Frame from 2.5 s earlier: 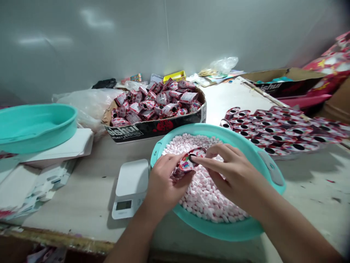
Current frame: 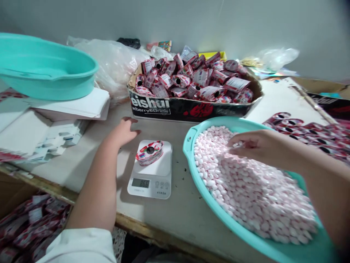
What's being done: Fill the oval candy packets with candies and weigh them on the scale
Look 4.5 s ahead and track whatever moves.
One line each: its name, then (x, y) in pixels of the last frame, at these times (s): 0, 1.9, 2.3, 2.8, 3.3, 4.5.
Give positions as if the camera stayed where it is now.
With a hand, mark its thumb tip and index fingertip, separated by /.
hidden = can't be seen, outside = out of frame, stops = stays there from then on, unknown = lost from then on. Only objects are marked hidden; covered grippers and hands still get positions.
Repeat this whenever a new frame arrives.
left hand: (139, 131)/(136, 122) (141, 131)/(141, 126) (143, 133)/(142, 127) (144, 127)/(144, 120) (144, 129)/(143, 121) (151, 163)/(160, 141)
right hand: (226, 148)/(231, 149) (228, 141)/(228, 142) (177, 143)/(181, 139) (151, 147)/(151, 149) (161, 142)/(161, 147) (217, 155)/(217, 149)

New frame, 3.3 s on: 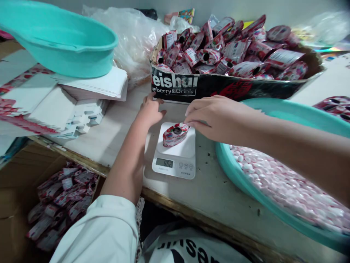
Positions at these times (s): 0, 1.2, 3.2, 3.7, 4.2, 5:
oval pink candy packet: (176, 134) (176, 130) outside outside outside outside
left hand: (164, 111)/(163, 103) (178, 144)/(185, 123) unknown
right hand: (191, 121)/(188, 128) (253, 139)/(251, 134) outside outside outside (330, 194)/(315, 145)

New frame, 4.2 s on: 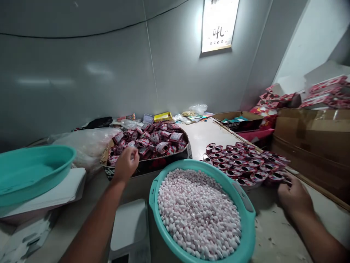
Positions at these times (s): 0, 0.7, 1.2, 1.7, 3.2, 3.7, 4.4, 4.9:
oval pink candy packet: hidden (176, 162) (180, 177) (178, 180) (179, 185) (178, 186) (179, 184) (176, 185)
left hand: (139, 155)/(140, 153) (185, 163)/(182, 160) (184, 186)/(183, 176) (184, 190)/(185, 177) (180, 189)/(181, 179) (181, 189)/(182, 179) (181, 190)/(181, 180) (181, 190)/(179, 179)
right hand: (280, 182)/(280, 170) (222, 225)/(200, 191) unknown

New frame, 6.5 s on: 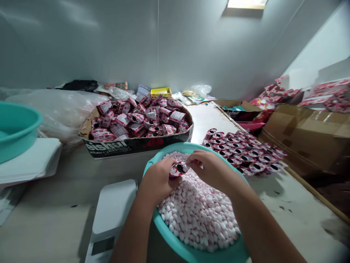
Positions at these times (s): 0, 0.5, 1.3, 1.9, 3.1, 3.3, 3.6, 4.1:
oval pink candy packet: (178, 170) (176, 169) (174, 167) (175, 168) (173, 162) (175, 162) (176, 165) (114, 172)
left hand: (179, 176)/(178, 166) (177, 175)/(178, 166) (176, 175)/(177, 165) (179, 177)/(177, 166) (174, 168)/(172, 159) (174, 170)/(172, 160) (177, 172)/(175, 160) (124, 178)/(119, 164)
right hand: (194, 163)/(187, 167) (185, 163)/(180, 168) (182, 167)/(182, 165) (183, 166)/(178, 168) (184, 173)/(184, 169) (186, 174)/(185, 169) (188, 173)/(187, 172) (183, 168)/(185, 163)

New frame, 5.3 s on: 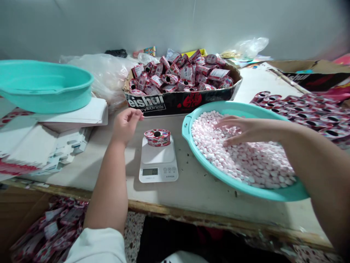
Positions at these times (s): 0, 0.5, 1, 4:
left hand: (146, 115)/(145, 119) (136, 113)/(133, 125) (141, 115)/(137, 124) unknown
right hand: (221, 144)/(214, 130) (223, 137)/(219, 130) (228, 128)/(223, 128) (223, 125)/(219, 124)

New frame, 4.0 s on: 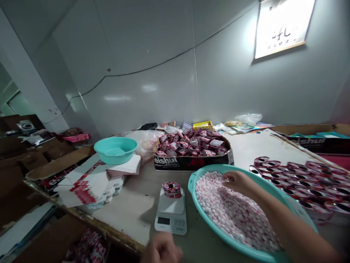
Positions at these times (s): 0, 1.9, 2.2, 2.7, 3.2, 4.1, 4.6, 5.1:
oval pink candy packet: (172, 190) hidden (186, 179) (220, 187) stops
right hand: (224, 183)/(223, 183) (233, 188)/(234, 189) (232, 185)/(241, 191) (230, 178)/(226, 178) (224, 186)/(218, 184) (227, 183)/(224, 186) (227, 174)/(223, 174) (234, 205)/(229, 198)

